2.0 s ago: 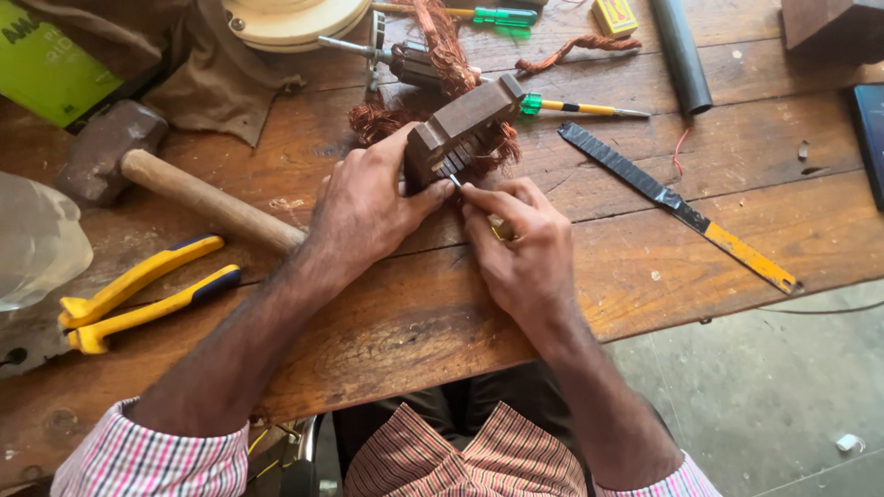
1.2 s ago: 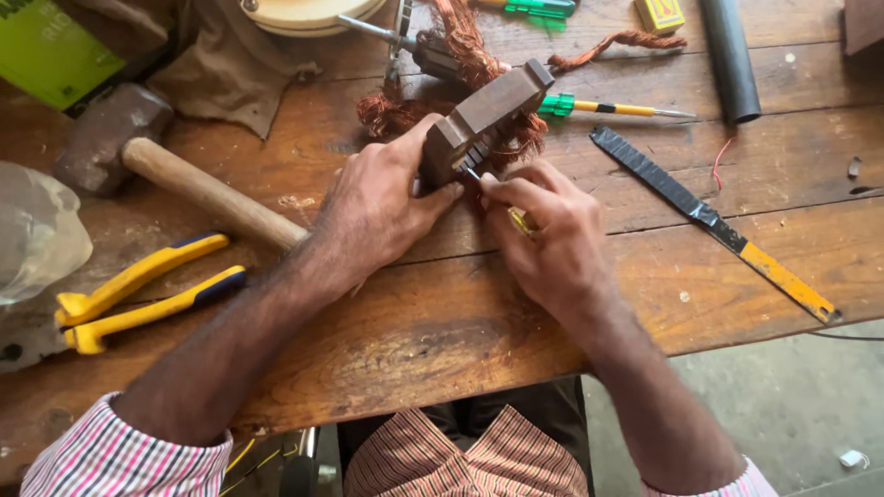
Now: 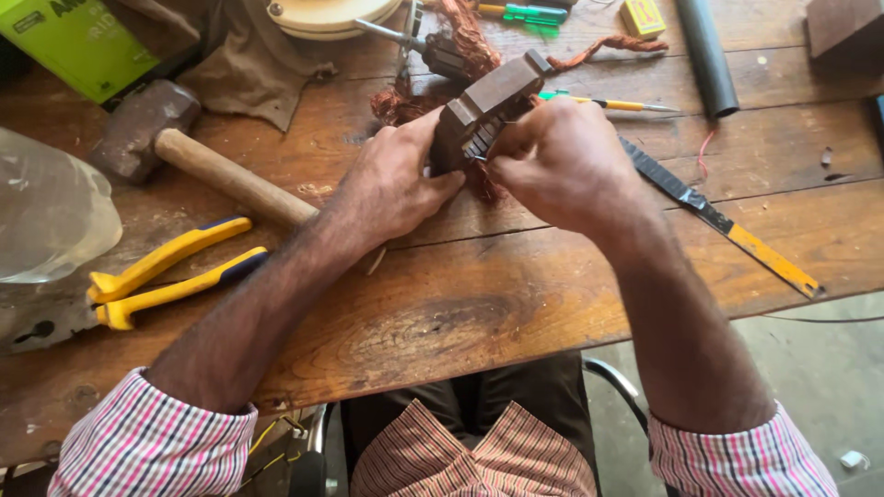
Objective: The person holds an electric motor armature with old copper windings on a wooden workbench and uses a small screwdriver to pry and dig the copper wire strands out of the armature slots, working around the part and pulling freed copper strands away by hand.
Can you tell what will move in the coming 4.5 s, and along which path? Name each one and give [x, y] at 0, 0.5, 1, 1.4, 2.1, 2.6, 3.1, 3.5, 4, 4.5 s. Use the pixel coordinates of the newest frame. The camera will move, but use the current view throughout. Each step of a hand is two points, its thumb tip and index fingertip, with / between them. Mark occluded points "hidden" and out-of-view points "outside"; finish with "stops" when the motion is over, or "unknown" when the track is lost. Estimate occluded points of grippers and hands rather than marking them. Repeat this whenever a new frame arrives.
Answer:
motor core with copper windings: [489, 113] [489, 118] [482, 129] stops
small yellow-handled screwdriver: [483, 160] [561, 187] [538, 199] [532, 201] [520, 197] [512, 198] [498, 194] [481, 182] [499, 206] [518, 193]
left hand: [460, 179]/[466, 126] [459, 176]/[464, 128] [445, 189]/[446, 142] [447, 186]/[447, 137] [451, 188]/[447, 142] [451, 186]/[449, 139] [451, 190]/[445, 142] [455, 189]/[452, 133] [452, 190]/[448, 134] [463, 189]/[448, 132]
right hand: [498, 167]/[498, 158] [539, 179]/[534, 153] [522, 193]/[515, 171] [517, 196]/[511, 173] [503, 198]/[500, 169] [497, 197]/[490, 171] [487, 193]/[483, 163] [482, 209]/[482, 182] [493, 215]/[494, 192] [516, 193]/[510, 174]

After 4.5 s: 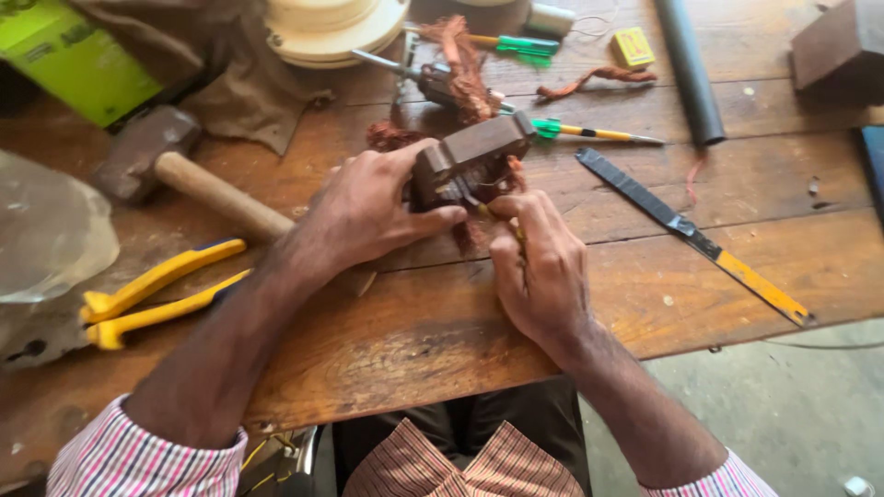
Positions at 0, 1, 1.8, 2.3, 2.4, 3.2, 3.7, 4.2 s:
small yellow-handled screwdriver: [506, 221] [480, 241] [511, 220] [498, 221] [497, 219] [495, 220] [498, 215] [543, 231]
left hand: [453, 216]/[439, 160] [450, 212]/[451, 175] [449, 213]/[436, 164] [448, 213]/[439, 169] [449, 212]/[438, 167] [447, 213]/[438, 170] [447, 216]/[432, 178] [450, 217]/[434, 182]
right hand: [503, 221]/[497, 203] [464, 245]/[471, 214] [500, 205]/[503, 199] [481, 220]/[491, 203] [482, 220]/[490, 198] [476, 208]/[477, 187] [477, 202]/[475, 184] [523, 219]/[531, 193]

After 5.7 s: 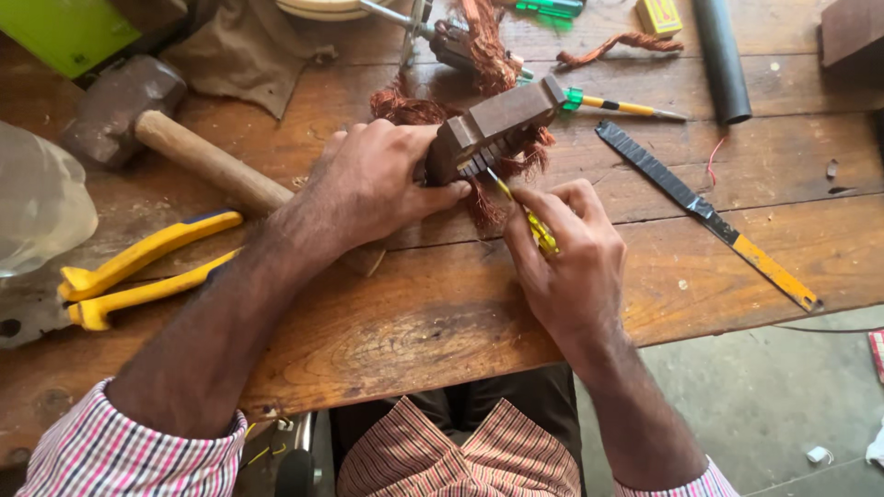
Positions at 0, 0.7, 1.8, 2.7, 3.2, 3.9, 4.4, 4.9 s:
small yellow-handled screwdriver: [532, 221] [513, 218] [515, 219] [521, 212] [502, 193] [540, 176] [522, 162] [519, 163]
right hand: [513, 210]/[519, 185] [501, 210]/[506, 191] [502, 209]/[507, 190] [505, 202]/[508, 185] [518, 198]/[504, 214] [498, 174]/[503, 184] [481, 167]/[479, 181] [496, 163]/[493, 184]

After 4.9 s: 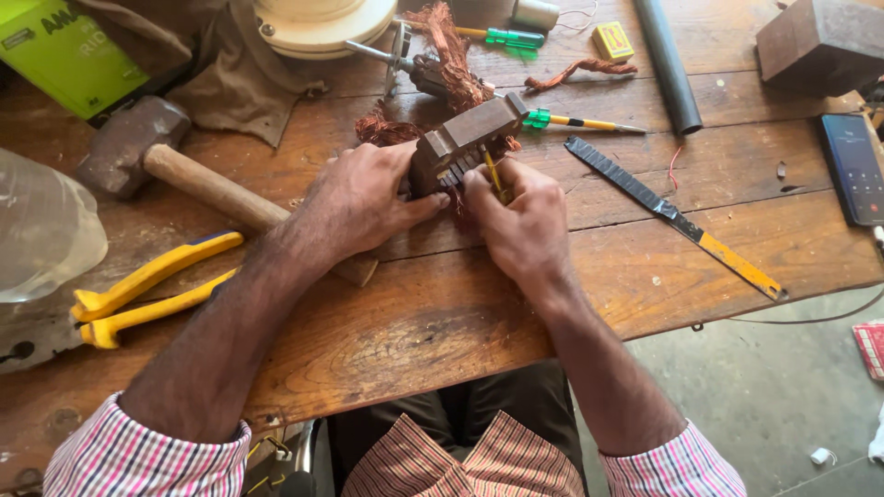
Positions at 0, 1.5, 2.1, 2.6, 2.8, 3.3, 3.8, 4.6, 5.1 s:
left hand: [443, 203]/[428, 172] [442, 213]/[451, 151] [432, 203]/[447, 127] [433, 205]/[442, 138] [433, 203]/[444, 141] [438, 205]/[445, 155] [437, 210]/[430, 193] [450, 200]/[438, 178] [440, 226]/[450, 172]
right hand: [474, 176]/[473, 196] [459, 163]/[453, 167] [460, 168]/[456, 177] [460, 160]/[451, 171] [462, 158]/[449, 171] [471, 157]/[472, 173] [469, 161]/[474, 179] [481, 182]/[474, 162] [456, 182]/[450, 155]

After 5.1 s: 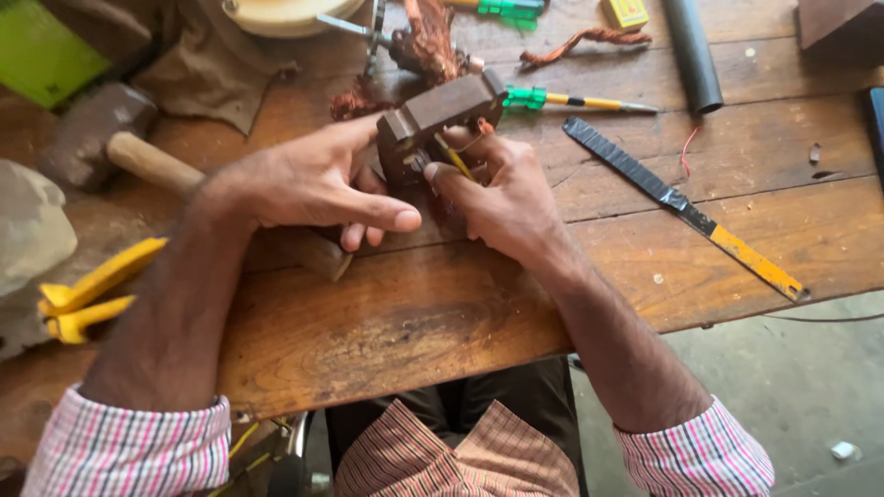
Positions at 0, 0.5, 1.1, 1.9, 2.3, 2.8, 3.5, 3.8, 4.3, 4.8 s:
small yellow-handled screwdriver: [460, 164] [478, 157] [476, 167] [469, 189] [460, 206] [463, 197] [482, 216] [491, 202] [485, 182] [501, 183]
left hand: [407, 221]/[428, 159] [375, 210]/[396, 124] [400, 203]/[410, 172] [409, 198]/[410, 137] [404, 198]/[402, 160] [408, 199]/[406, 157] [409, 200]/[407, 149] [415, 196]/[402, 156] stops
right hand: [432, 171]/[430, 139] [438, 175]/[433, 156] [426, 173]/[432, 146] [444, 186]/[449, 173] [446, 212]/[447, 188] [433, 197]/[437, 173] [455, 192]/[456, 166] [470, 183]/[474, 161] [466, 174]/[475, 154] [467, 178]/[481, 175]

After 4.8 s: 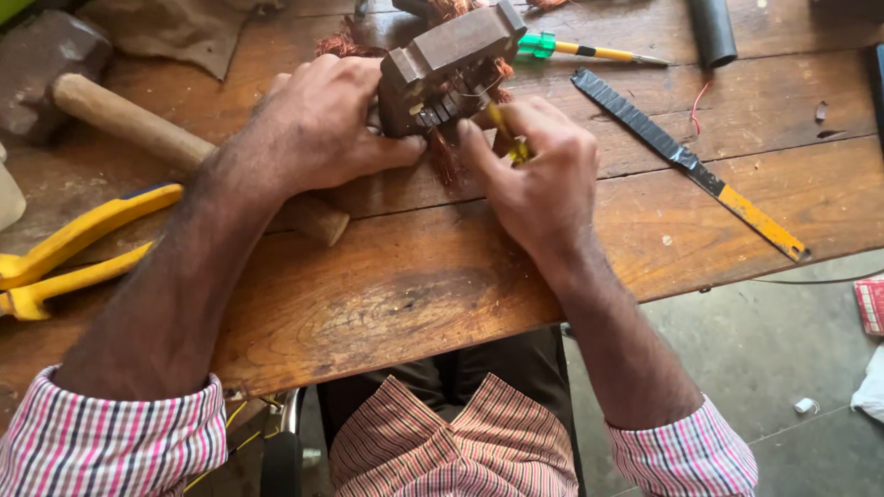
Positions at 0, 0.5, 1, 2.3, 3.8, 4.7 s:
small yellow-handled screwdriver: [508, 135] hidden hidden hidden [524, 118] [523, 135]
left hand: [415, 150]/[400, 100] [415, 155]/[408, 111] [420, 157]/[413, 106] [418, 147]/[399, 106] [419, 150]/[425, 55] [414, 150]/[401, 110]
right hand: [472, 130]/[486, 128] [605, 156]/[616, 140] outside outside [469, 97]/[540, 37] [481, 105]/[503, 78]

